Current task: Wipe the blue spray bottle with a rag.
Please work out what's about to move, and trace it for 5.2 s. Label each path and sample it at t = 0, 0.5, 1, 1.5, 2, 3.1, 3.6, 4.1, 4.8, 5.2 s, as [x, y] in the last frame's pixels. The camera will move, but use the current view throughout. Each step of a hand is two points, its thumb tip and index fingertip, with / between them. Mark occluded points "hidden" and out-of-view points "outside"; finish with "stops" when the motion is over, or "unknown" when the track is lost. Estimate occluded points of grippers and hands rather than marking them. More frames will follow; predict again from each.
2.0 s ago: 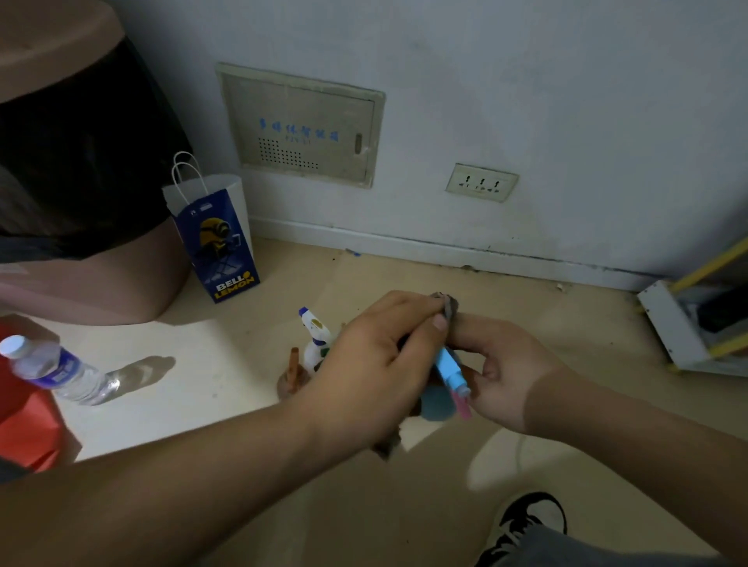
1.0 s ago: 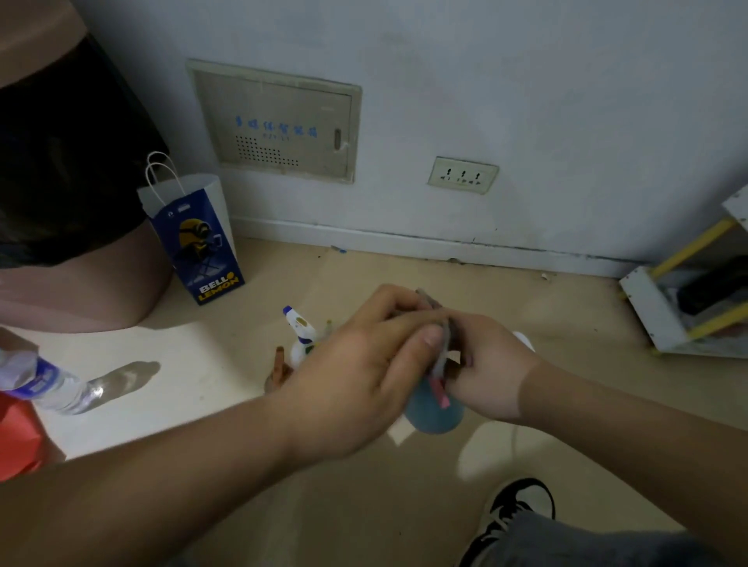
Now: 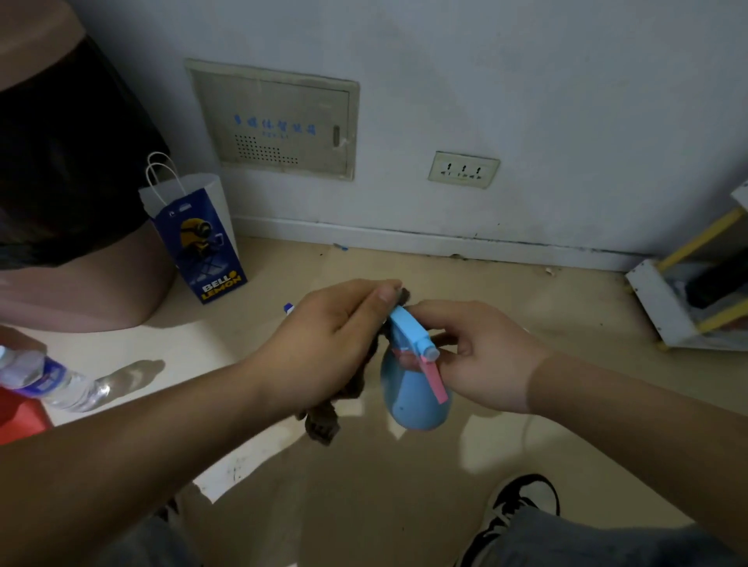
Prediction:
blue spray bottle with pink trigger: [414, 376] [408, 366] [397, 360] [399, 393] [394, 386] [417, 317] [401, 347] [408, 336] [404, 316] [403, 322]
gray-brown striped rag: [348, 383] [323, 378] [351, 318] [410, 331] [398, 320] [412, 335] [376, 328] [390, 330] [370, 309] [393, 325]
left hand: [395, 292]/[415, 300] [339, 277]/[342, 315] [342, 210]/[366, 265] [410, 319]/[421, 285] [387, 308]/[407, 324] [401, 323]/[425, 303] [377, 309]/[398, 317] [381, 296]/[405, 289] [355, 288]/[373, 306] [419, 331]/[411, 282]
right hand: [400, 354]/[385, 342] [419, 326]/[408, 306] [427, 302]/[417, 297] [415, 291]/[401, 295] [404, 300]/[396, 299] [412, 279]/[410, 284] [418, 271]/[412, 273] [420, 268]/[418, 273] [432, 254]/[426, 253] [423, 275]/[415, 275]

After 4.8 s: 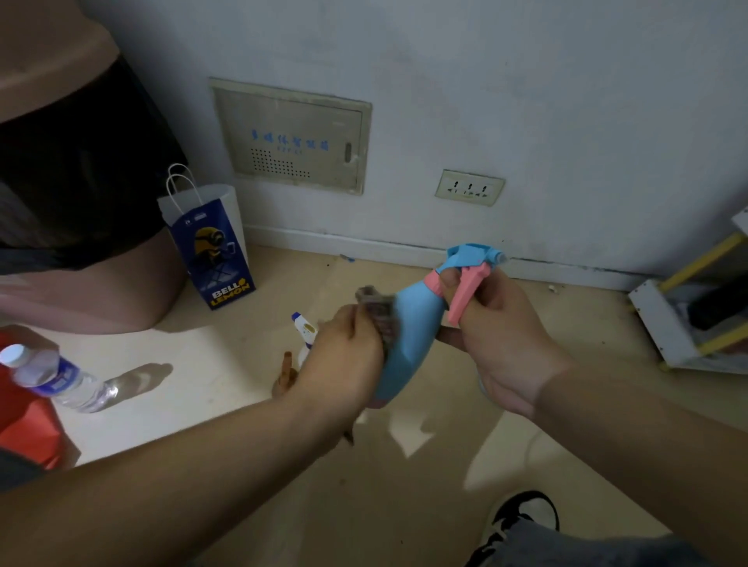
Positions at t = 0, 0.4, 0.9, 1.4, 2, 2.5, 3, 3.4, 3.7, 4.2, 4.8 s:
blue spray bottle with pink trigger: [411, 330] [410, 335] [414, 296] [409, 346] [390, 359] [393, 345] [425, 363] [393, 357] [383, 356] [419, 366] [418, 324]
gray-brown striped rag: [379, 321] [401, 338] [390, 324] [389, 320] [396, 356] [332, 352] [396, 351] [345, 372] [310, 380] [376, 395] [386, 333]
left hand: [365, 301]/[381, 318] [425, 344]/[419, 297] [407, 340]/[388, 303] [399, 313]/[397, 317] [388, 324]/[393, 332] [348, 303]/[355, 324] [401, 354]/[391, 351] [354, 311]/[361, 331] [310, 312]/[319, 340] [397, 371]/[400, 349] [391, 347]/[371, 317]
right hand: [439, 272]/[434, 271] [430, 291]/[423, 291] [456, 275]/[432, 308] [417, 304]/[415, 356] [432, 290]/[430, 329] [446, 301]/[460, 350] [414, 317]/[434, 372] [429, 310]/[449, 351] [442, 315]/[463, 357] [423, 335]/[446, 378] [440, 288]/[433, 369]

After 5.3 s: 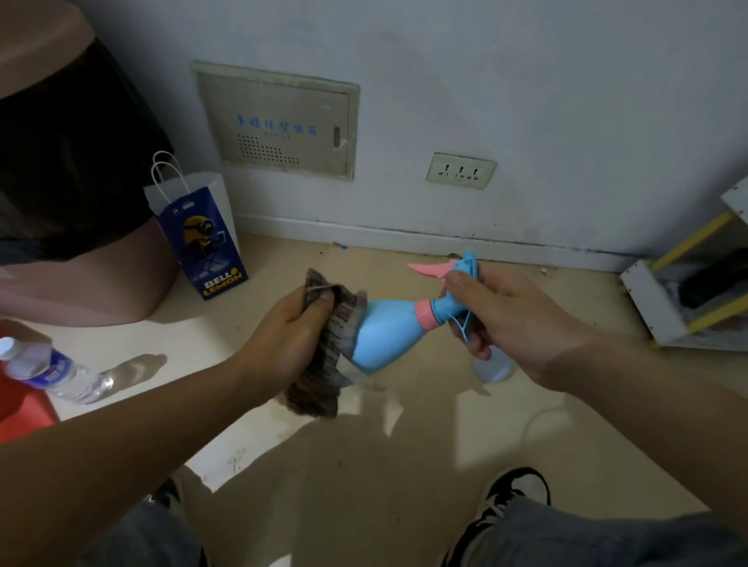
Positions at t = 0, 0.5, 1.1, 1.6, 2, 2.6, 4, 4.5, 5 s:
blue spray bottle with pink trigger: [395, 327] [416, 328] [380, 388] [388, 415] [374, 425] [379, 314] [415, 325] [395, 322] [404, 337]
gray-brown striped rag: [330, 348] [383, 347] [344, 394] [356, 417] [348, 416] [325, 374] [386, 374] [356, 341] [350, 362]
left hand: [329, 290]/[347, 307] [383, 321]/[380, 334] [383, 315]/[395, 343] [395, 326]/[407, 360] [402, 327]/[411, 368] [351, 282]/[368, 320] [401, 335]/[401, 327] [357, 287]/[363, 312] [323, 308]/[337, 332]
right hand: [449, 273]/[448, 310] [406, 305]/[398, 321] [406, 298]/[408, 317] [407, 305]/[408, 319] [403, 307]/[409, 324] [438, 250]/[436, 274] [401, 289]/[404, 314] [420, 275]/[410, 294] [465, 285]/[436, 288]

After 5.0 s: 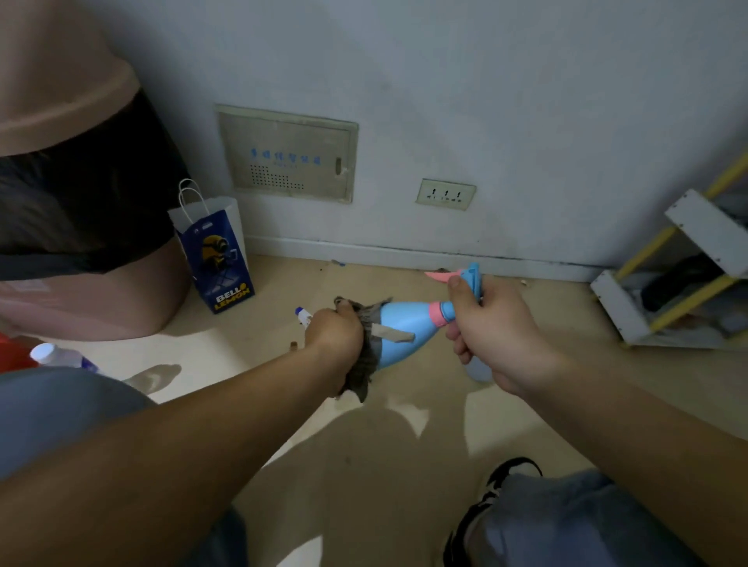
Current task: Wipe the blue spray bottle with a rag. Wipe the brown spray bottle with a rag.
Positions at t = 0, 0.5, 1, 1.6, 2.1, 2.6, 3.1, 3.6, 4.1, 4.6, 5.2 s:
blue spray bottle with pink trigger: [409, 325] [373, 308] [452, 399] [497, 397] stops
gray-brown striped rag: [365, 347] [391, 348] [394, 380] [414, 404] [376, 421] [288, 437] [268, 423] [262, 407] [307, 329] [341, 270] [388, 232]
brown translucent spray bottle: [293, 347] [293, 347] [293, 347] [293, 347] [293, 347] [293, 347] [285, 368] [318, 398] [392, 328] [389, 294] [368, 297]
left hand: [343, 301]/[352, 324] [387, 332]/[408, 325] [388, 364]/[402, 371] [413, 383]/[423, 385] [380, 393]/[385, 393] [295, 411]/[295, 413] [265, 407]/[267, 402] [278, 395]/[268, 389] [325, 272]/[326, 282] [344, 228]/[354, 243] [399, 241]/[401, 237]
right hand: [458, 271]/[436, 275] [403, 311]/[408, 318] [473, 360]/[465, 361] [507, 380]/[512, 382] [434, 366]/[435, 370] [341, 381]/[338, 390] [278, 374]/[291, 366] [306, 365]/[310, 373] [390, 292]/[392, 284] [408, 282]/[410, 266] [386, 265]/[375, 244]

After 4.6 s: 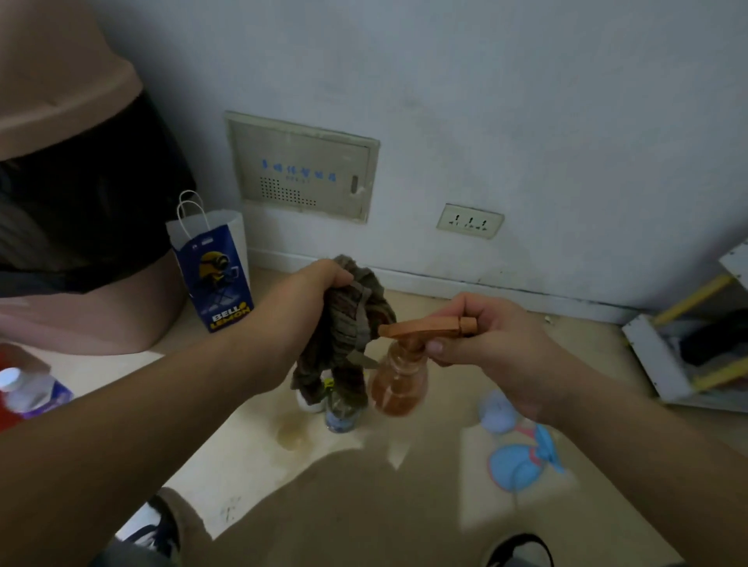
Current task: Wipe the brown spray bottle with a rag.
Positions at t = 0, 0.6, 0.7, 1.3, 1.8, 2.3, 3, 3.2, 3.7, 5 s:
gray-brown striped rag: [342, 333] [405, 291] [397, 306] [398, 275] [387, 302] [377, 331] [380, 379] [377, 358] [374, 362] [409, 346]
brown translucent spray bottle: [401, 372] [378, 375] [382, 379] [369, 378] [378, 377] [390, 364] [379, 402] [383, 403] [395, 391] [410, 407]
left hand: [351, 281]/[362, 301] [418, 306]/[421, 296] [404, 289]/[405, 293] [400, 285]/[396, 308] [384, 278]/[389, 311] [382, 270]/[392, 311] [407, 303]/[414, 313] [383, 289]/[384, 317] [376, 298]/[379, 331] [406, 329]/[418, 352]
right hand: [426, 356]/[429, 334] [399, 326]/[388, 302] [392, 322]/[378, 300] [380, 330]/[372, 318] [382, 334]/[383, 320] [396, 327]/[399, 311] [397, 350]/[385, 333] [390, 345]/[394, 332] [400, 353]/[402, 335] [418, 370]/[436, 351]

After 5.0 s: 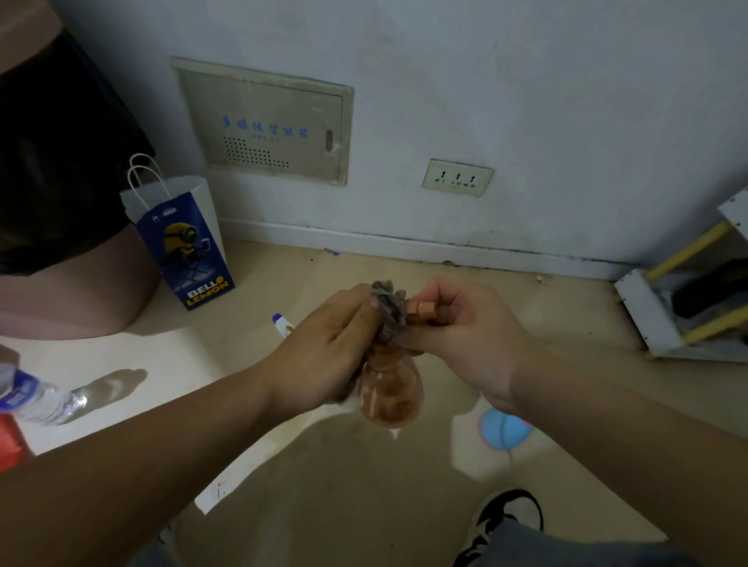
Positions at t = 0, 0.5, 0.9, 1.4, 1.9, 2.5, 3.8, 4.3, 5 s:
gray-brown striped rag: [383, 316] [331, 370] [282, 344] [255, 324] [266, 316] [249, 391] [345, 311] [337, 302] [318, 402]
brown translucent spray bottle: [392, 379] [368, 372] [362, 346] [332, 370] [259, 349] [285, 341] [352, 298] [344, 350] [352, 333]
left hand: [379, 297]/[395, 322] [345, 279]/[347, 311] [275, 271]/[299, 297] [230, 250]/[262, 274] [250, 296]/[277, 304] [266, 310]/[284, 342] [368, 315]/[353, 312] [334, 285]/[352, 304] [324, 295]/[336, 318]
right hand: [395, 341]/[413, 320] [373, 335]/[388, 314] [377, 329]/[391, 306] [327, 299]/[339, 326] [281, 252]/[276, 279] [319, 246]/[308, 268] [373, 258]/[359, 279] [393, 256]/[380, 279] [414, 255]/[408, 282]

